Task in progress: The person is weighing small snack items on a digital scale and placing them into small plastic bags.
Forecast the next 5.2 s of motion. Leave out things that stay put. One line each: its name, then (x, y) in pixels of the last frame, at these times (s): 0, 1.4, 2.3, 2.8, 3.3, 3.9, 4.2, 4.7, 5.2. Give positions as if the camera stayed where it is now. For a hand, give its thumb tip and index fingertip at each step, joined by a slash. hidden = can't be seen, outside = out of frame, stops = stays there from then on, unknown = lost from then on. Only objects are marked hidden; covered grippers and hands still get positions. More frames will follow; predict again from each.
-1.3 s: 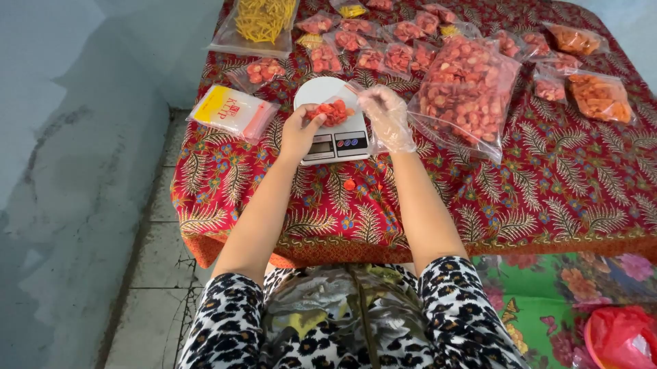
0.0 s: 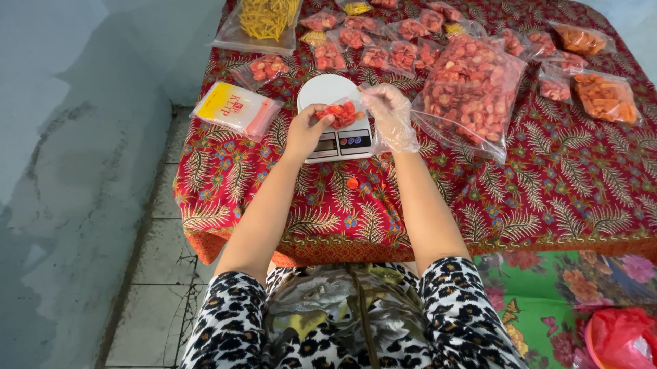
small clear bag of red snacks: (342, 110) (386, 72) (414, 52) (401, 36) (382, 61) stops
yellow and white pack of KLIP plastic bags: (235, 111) (235, 111) (235, 111) (235, 111) (235, 111) (235, 111) (235, 111) (237, 107) (248, 109)
left hand: (331, 117)/(328, 110) (308, 100)/(298, 94) (290, 105)/(281, 97) (297, 107)/(282, 101) (301, 103)/(285, 101) (296, 101)/(284, 101) (296, 100)/(284, 95) (285, 116)/(270, 103) (323, 112)/(323, 99)
right hand: (362, 98)/(365, 93) (397, 80)/(398, 83) (424, 69)/(419, 66) (403, 54)/(411, 43) (358, 104)/(361, 110) (356, 112)/(360, 118) (359, 105)/(369, 114) (371, 84)/(364, 97) (347, 99)/(355, 86)

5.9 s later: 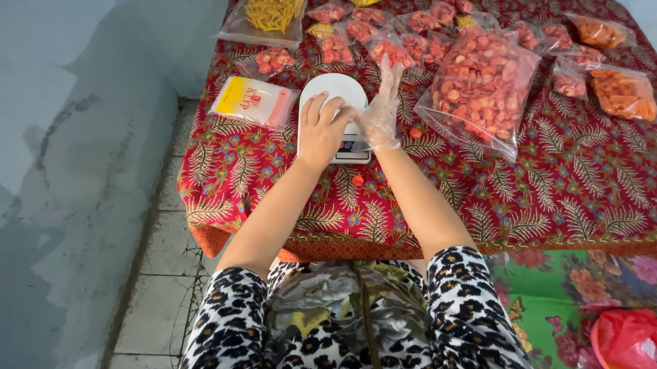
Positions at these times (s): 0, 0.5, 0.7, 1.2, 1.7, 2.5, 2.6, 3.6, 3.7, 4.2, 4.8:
left hand: (347, 116)/(350, 111) (345, 118)/(340, 106) (344, 120)/(340, 114) (346, 124)/(333, 108) (351, 119)/(347, 119) (329, 104)/(328, 92) (326, 104)/(327, 97) (327, 106)/(321, 95) (327, 107)/(324, 102) (326, 113)/(329, 111) (325, 112)/(327, 109)
right hand: (332, 105)/(385, 56) (341, 96)/(380, 60) (335, 102)/(370, 59) (332, 105)/(382, 52) (331, 108)/(370, 55) (325, 114)/(318, 80) (329, 121)/(321, 84) (320, 114)/(326, 81) (318, 118)/(320, 83) (313, 137)/(315, 91) (308, 141)/(311, 90)

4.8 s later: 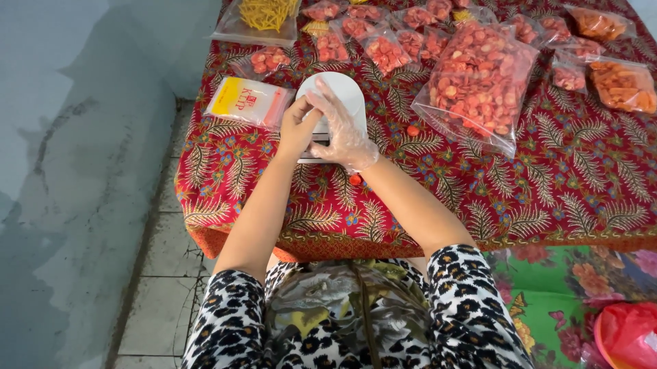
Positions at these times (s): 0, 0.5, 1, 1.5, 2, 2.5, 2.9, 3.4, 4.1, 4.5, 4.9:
left hand: (321, 112)/(324, 109) (326, 118)/(327, 113) (333, 113)/(333, 120) (331, 118)/(326, 118) (325, 108)/(323, 103) (322, 103)/(320, 105) (320, 99)/(307, 88) (308, 99)/(304, 99) (325, 111)/(317, 110) (327, 107)/(321, 102) (321, 104)/(317, 106)
right hand: (306, 142)/(307, 91) (320, 117)/(325, 76) (329, 95)/(318, 75) (324, 104)/(315, 77) (323, 100)/(313, 79) (331, 104)/(317, 95) (322, 117)/(306, 90) (319, 108)/(305, 88) (317, 116)/(313, 102) (315, 126)/(306, 95) (313, 133)/(300, 102)

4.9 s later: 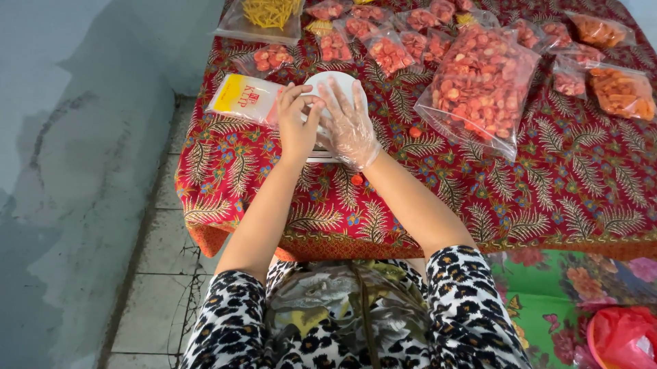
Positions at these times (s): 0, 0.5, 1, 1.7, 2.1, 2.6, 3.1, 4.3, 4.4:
left hand: (324, 104)/(320, 106) (322, 110)/(315, 106) (312, 108)/(320, 94) (314, 108)/(315, 108) (298, 103)/(305, 94) (321, 113)/(320, 102) (329, 115)/(329, 112) (323, 119)/(320, 112) (324, 119)/(320, 114)
right hand: (315, 132)/(303, 102) (317, 128)/(304, 98) (314, 135)/(311, 120) (306, 146)/(326, 92) (323, 113)/(355, 62) (342, 90)/(361, 61) (330, 112)/(341, 65) (373, 84)/(354, 68) (373, 83)/(354, 68)

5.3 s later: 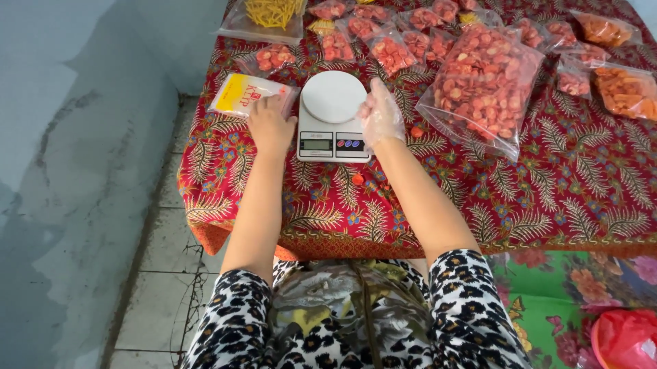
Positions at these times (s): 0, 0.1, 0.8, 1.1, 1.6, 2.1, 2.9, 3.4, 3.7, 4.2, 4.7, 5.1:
yellow and white pack of KLIP plastic bags: (254, 97) (255, 97) (302, 104) (298, 114) (292, 120) (300, 116) (305, 117) (306, 115) stops
left hand: (295, 120)/(280, 99) (289, 119)/(275, 104) (325, 113)/(322, 112) (326, 119)/(325, 104) (319, 153)/(297, 89) (326, 149)/(311, 78) (329, 146)/(328, 84) (332, 141)/(325, 83) (332, 141)/(328, 84) (332, 142)/(328, 84) stops
right hand: (377, 74)/(373, 93) (379, 74)/(372, 96) (335, 111)/(336, 111) (342, 120)/(341, 109) (333, 122)/(323, 110) (335, 114)/(333, 100) (337, 103)/(341, 99) (335, 107)/(339, 104) (335, 112)/(339, 106) (338, 103)/(334, 97) (340, 99)/(338, 101) (342, 97)/(341, 100)

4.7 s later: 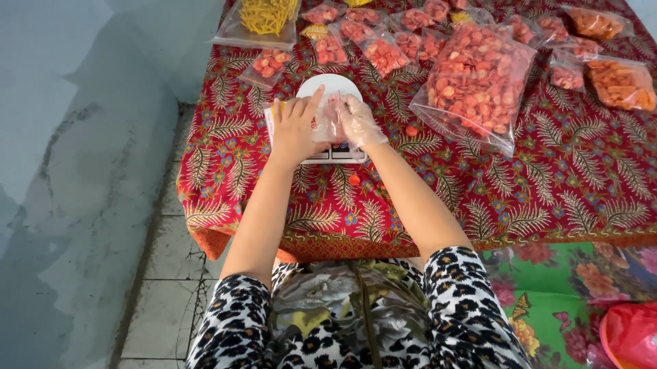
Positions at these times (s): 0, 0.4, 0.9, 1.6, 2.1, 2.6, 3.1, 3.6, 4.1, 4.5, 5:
yellow and white pack of KLIP plastic bags: (305, 121) (306, 122) (306, 122) (307, 125) (308, 125) (289, 121) (266, 111) stops
empty small clear plastic bag: hidden hidden hidden hidden (341, 119) (344, 95) (334, 88) (329, 98) (340, 63) (353, 53) (353, 44)
left hand: (328, 149)/(321, 89) (329, 150)/(320, 88) (330, 151)/(316, 88) (338, 155)/(323, 96) (335, 155)/(327, 95) (320, 137)/(296, 81) (362, 142)/(354, 141) (381, 133)/(383, 129) (382, 151)/(374, 141) (386, 178)/(380, 175) (372, 141)/(364, 140)
right hand: (334, 103)/(332, 105) (336, 101)/(335, 104) (338, 97)/(337, 95) (339, 112)/(333, 110) (344, 104)/(341, 113) (385, 84)/(377, 83) (353, 90)/(356, 92) (337, 106)/(345, 106) (368, 78)/(359, 73) (385, 70)/(377, 65) (389, 64)/(378, 61)

